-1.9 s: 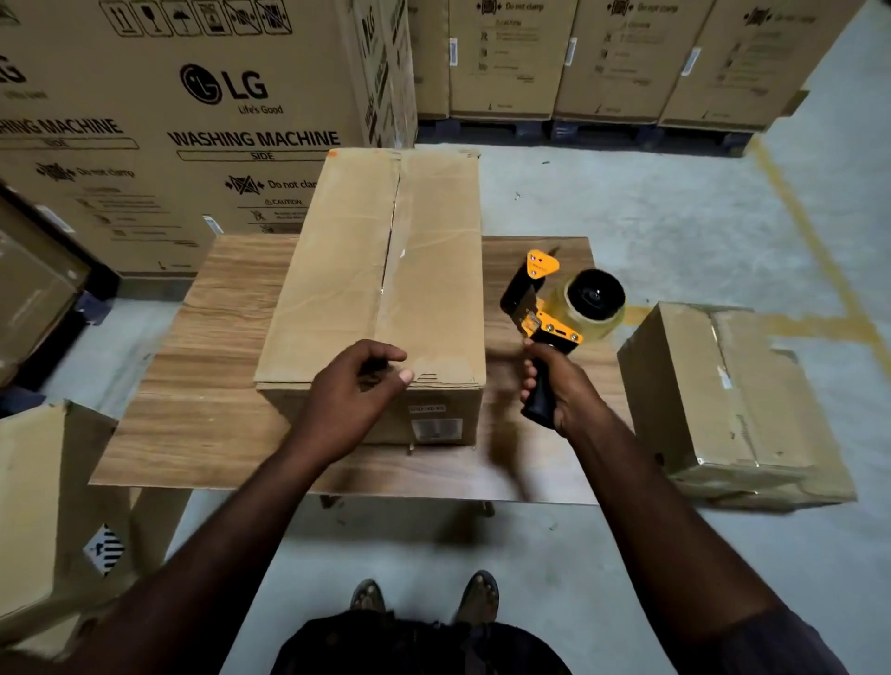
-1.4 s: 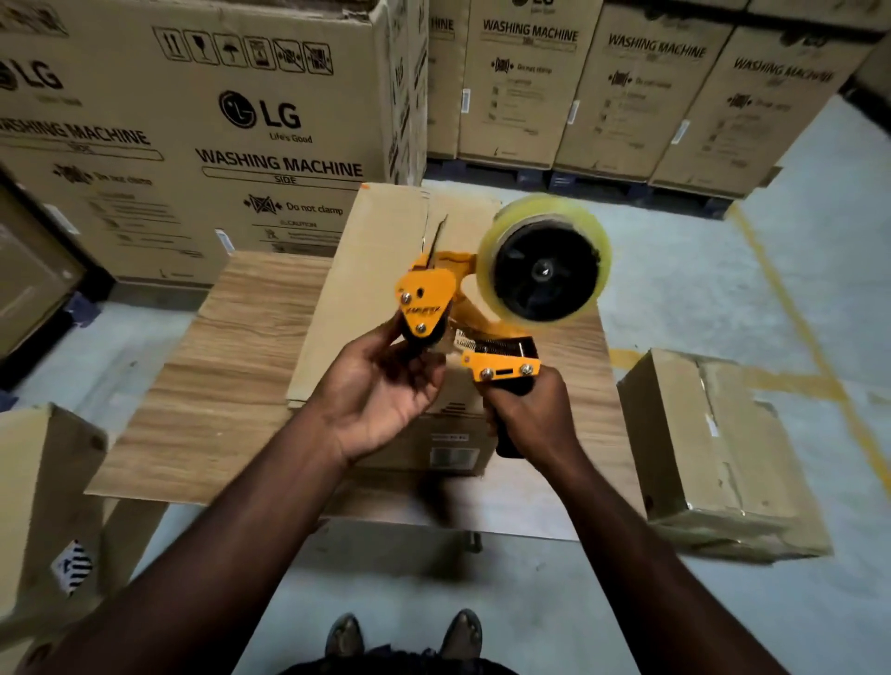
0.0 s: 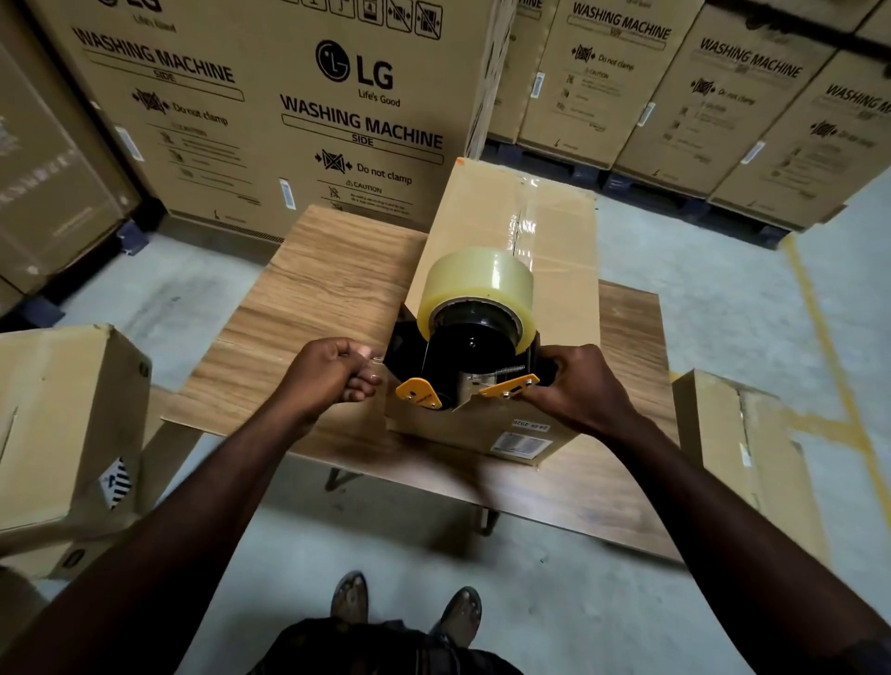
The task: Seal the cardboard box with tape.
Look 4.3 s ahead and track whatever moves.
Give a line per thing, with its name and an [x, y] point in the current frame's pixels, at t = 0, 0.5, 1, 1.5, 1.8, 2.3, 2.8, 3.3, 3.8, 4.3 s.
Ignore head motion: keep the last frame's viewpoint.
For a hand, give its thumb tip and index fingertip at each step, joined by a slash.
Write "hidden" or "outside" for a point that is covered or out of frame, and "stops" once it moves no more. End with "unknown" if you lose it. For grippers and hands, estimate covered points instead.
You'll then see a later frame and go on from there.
orange and black tape dispenser with clear tape roll: [471, 341] [464, 344] [459, 349] [457, 348] [455, 352] [563, 383] [572, 386] [666, 411] [664, 412] [672, 425]
left hand: [363, 353]/[377, 359] [385, 354]/[384, 368] [375, 391]/[380, 402] [377, 355]/[379, 357] [388, 367]/[398, 351] [410, 359]/[420, 351] [476, 387]/[489, 383] [514, 395]/[520, 387] [562, 414]/[577, 412] [560, 416]/[572, 412]
right hand: [512, 380]/[520, 373] [504, 384]/[520, 376] [505, 384]/[524, 380] [507, 388]/[532, 393] [504, 393]/[531, 395] [587, 424]/[602, 425] [595, 433]/[604, 430] [671, 441]/[667, 414] [676, 452]/[676, 458] [695, 466]/[695, 475]

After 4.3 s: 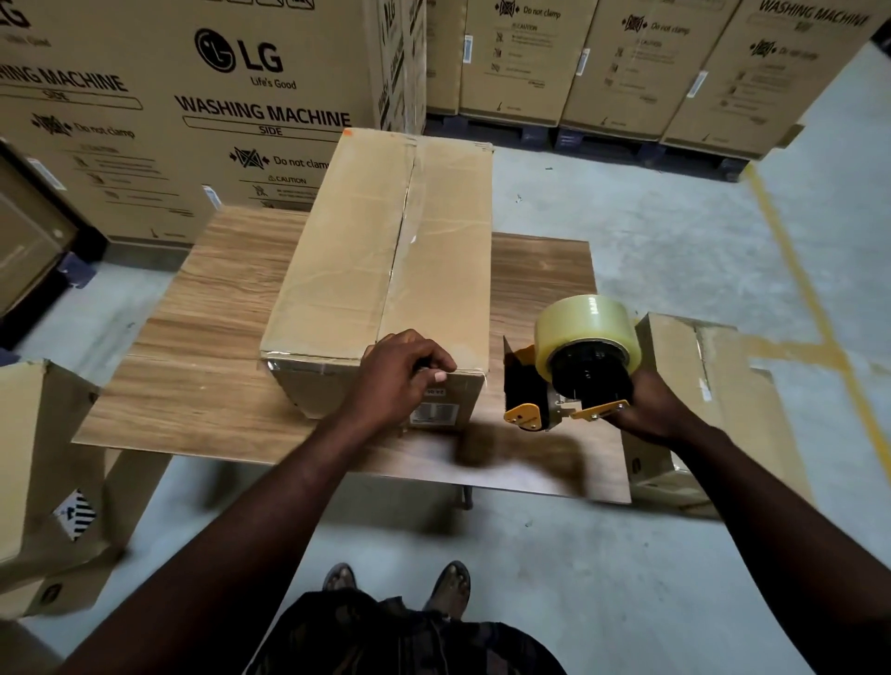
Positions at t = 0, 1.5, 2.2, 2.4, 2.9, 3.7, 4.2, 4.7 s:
orange and black tape dispenser with clear tape roll: [575, 367] [559, 395] stops
left hand: [443, 374]/[452, 368] [440, 369]/[451, 365] [446, 373]/[448, 364] [450, 373]/[447, 364] [428, 395]/[445, 366] [397, 386]/[407, 360] [375, 377]/[382, 353] [371, 379]/[378, 350]
right hand: [590, 404]/[599, 414] [489, 353]/[485, 347] [458, 395]/[482, 355] [496, 370]/[498, 341] [495, 396]/[472, 345] [457, 379]/[450, 370] [432, 376]/[420, 358] [394, 376]/[402, 365]

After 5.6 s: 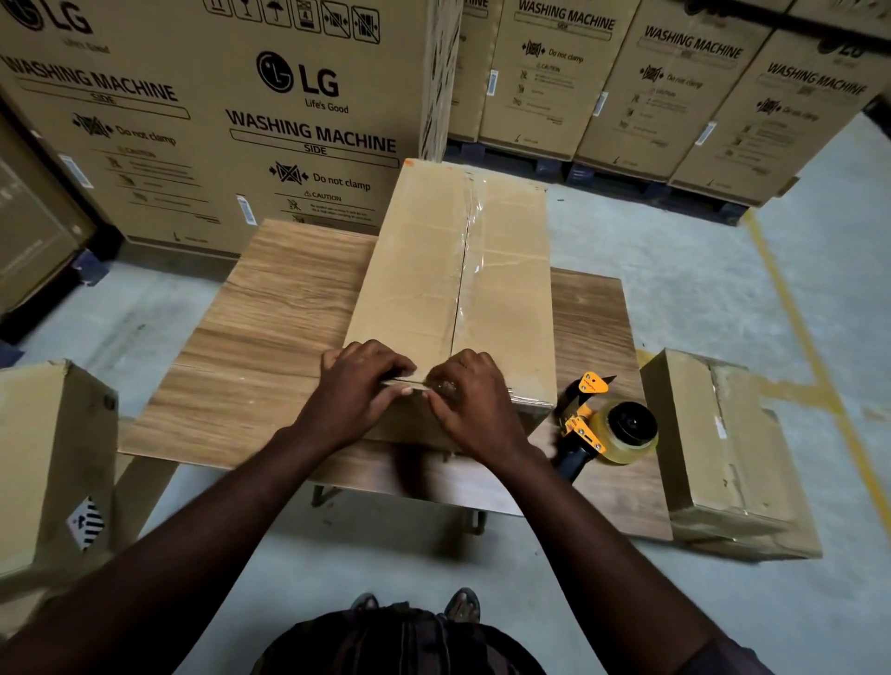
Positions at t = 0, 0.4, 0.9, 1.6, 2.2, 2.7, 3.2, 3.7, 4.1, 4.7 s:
long brown cardboard box: [459, 295] [459, 295] [459, 295] [459, 295] [459, 295] [459, 295] [456, 294] [382, 319] [397, 318] [390, 331]
left hand: [410, 390]/[411, 371] [380, 392]/[384, 366] [349, 391]/[332, 376] [326, 401]/[320, 363] [359, 413]/[344, 354] [356, 410]/[375, 361] [368, 360]/[343, 329] [419, 430]/[368, 415] [374, 402]/[330, 373] [402, 392]/[381, 364]
right hand: [430, 393]/[431, 382] [415, 392]/[409, 374] [365, 388]/[374, 374] [356, 391]/[369, 366] [368, 392]/[372, 371] [428, 430]/[445, 375] [471, 395]/[532, 373] [485, 330]/[521, 313] [384, 452]/[440, 377] [480, 427]/[492, 345]

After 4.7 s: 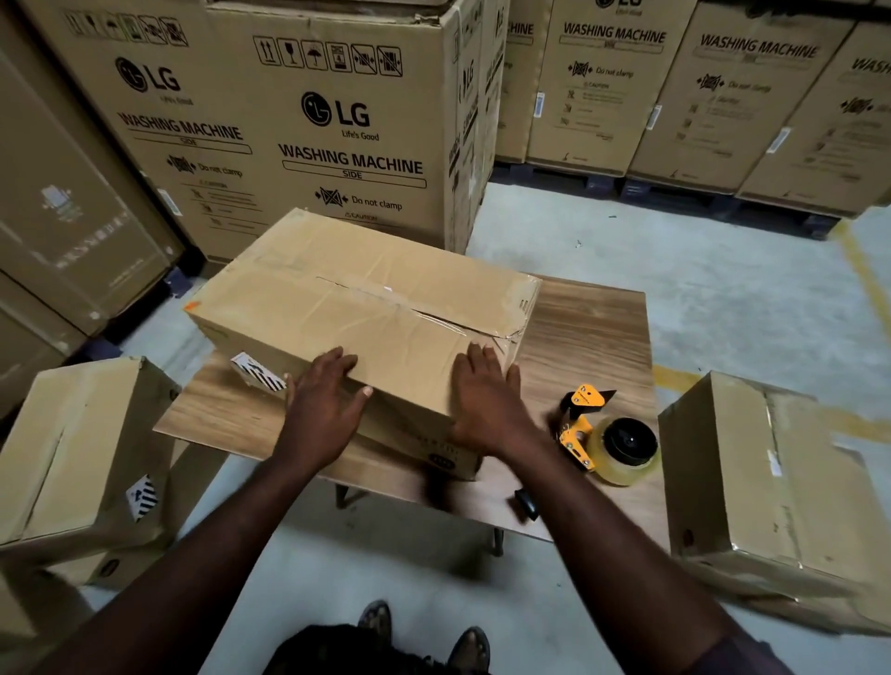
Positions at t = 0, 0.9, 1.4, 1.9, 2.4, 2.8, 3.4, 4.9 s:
long brown cardboard box: [369, 331] [392, 290] [409, 308] [413, 301] [392, 295] [399, 298] [419, 310] [419, 310]
orange and black tape dispenser with clear tape roll: [600, 444] [600, 444] [600, 444] [600, 444] [600, 444] [600, 444] [600, 444] [670, 257]
left hand: [367, 387]/[354, 360] [295, 346]/[278, 306] [361, 402]/[370, 383] [309, 335]/[307, 313] [358, 399]/[346, 357] [378, 398]/[380, 357] [391, 399]/[390, 357] [410, 411]/[416, 372]
right hand: [442, 425]/[462, 347] [431, 342]/[476, 318] [455, 300]/[498, 283] [326, 390]/[339, 343] [381, 402]/[389, 348] [416, 400]/[429, 366] [450, 392]/[457, 365] [572, 305]/[578, 308]

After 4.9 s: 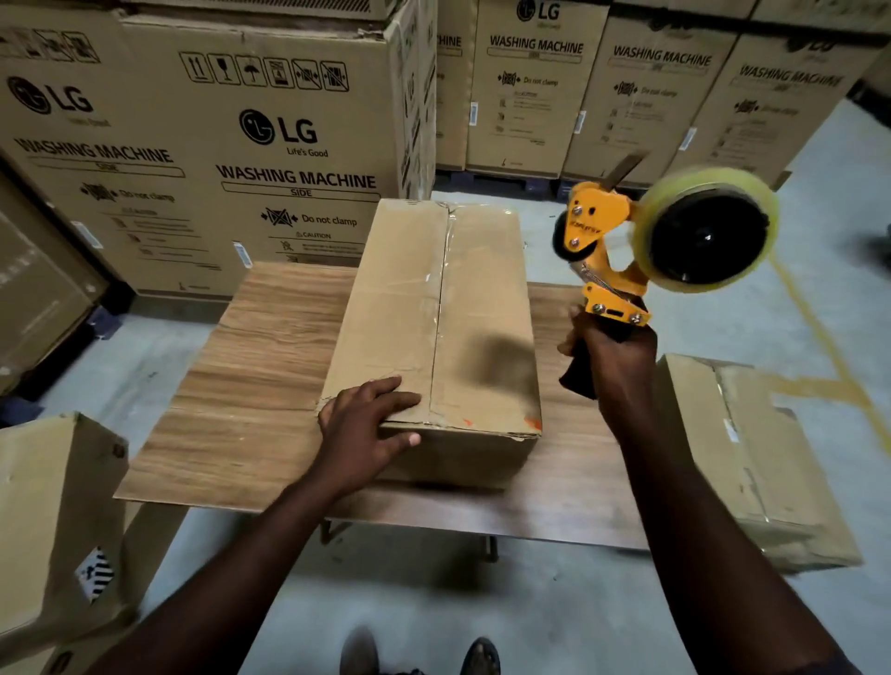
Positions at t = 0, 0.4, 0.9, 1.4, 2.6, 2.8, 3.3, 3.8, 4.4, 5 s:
orange and black tape dispenser with clear tape roll: [651, 257] [433, 366] [371, 382] [381, 397] [390, 387] [389, 386] [386, 382] [529, 395] [544, 402] [616, 414]
left hand: [422, 436]/[421, 395] [366, 408]/[379, 396] [302, 432]/[313, 431] [318, 439]/[333, 440] [324, 430]/[334, 448] [314, 404]/[317, 421] [327, 407]/[329, 396] [329, 402]/[332, 393] [454, 466]/[456, 402] [520, 467]/[513, 399]
right hand: [572, 311]/[577, 314] [432, 421]/[436, 400] [389, 425]/[405, 423] [403, 448]/[426, 452] [441, 416]/[452, 403] [438, 419]/[454, 410] [437, 422]/[461, 421] [542, 433]/[566, 427] [561, 442]/[558, 438] [619, 450]/[603, 437]

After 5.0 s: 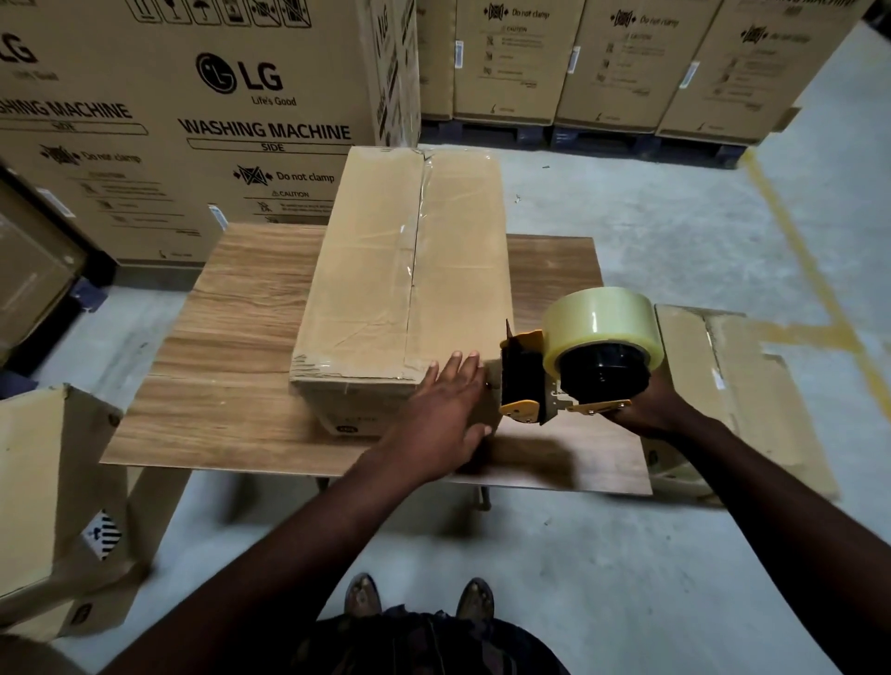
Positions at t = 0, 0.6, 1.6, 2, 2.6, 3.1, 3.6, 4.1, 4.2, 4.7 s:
orange and black tape dispenser with clear tape roll: [586, 362] [619, 377] [607, 409] [594, 397] stops
left hand: [490, 418]/[483, 352] [484, 421]/[481, 359] [484, 429]/[478, 356] [482, 427]/[477, 358] [482, 425]/[476, 358] [481, 383]/[478, 364] [478, 400]/[474, 364] [456, 391]/[457, 369] [431, 383]/[429, 368] [417, 396]/[417, 372]
right hand: [591, 398]/[574, 385] [624, 412]/[623, 397] [557, 423]/[571, 444] [532, 390]/[527, 422] [491, 394]/[502, 372] [512, 375]/[510, 342] [510, 393]/[491, 363] [478, 391]/[487, 382] [478, 385]/[485, 381] [466, 400]/[453, 383]

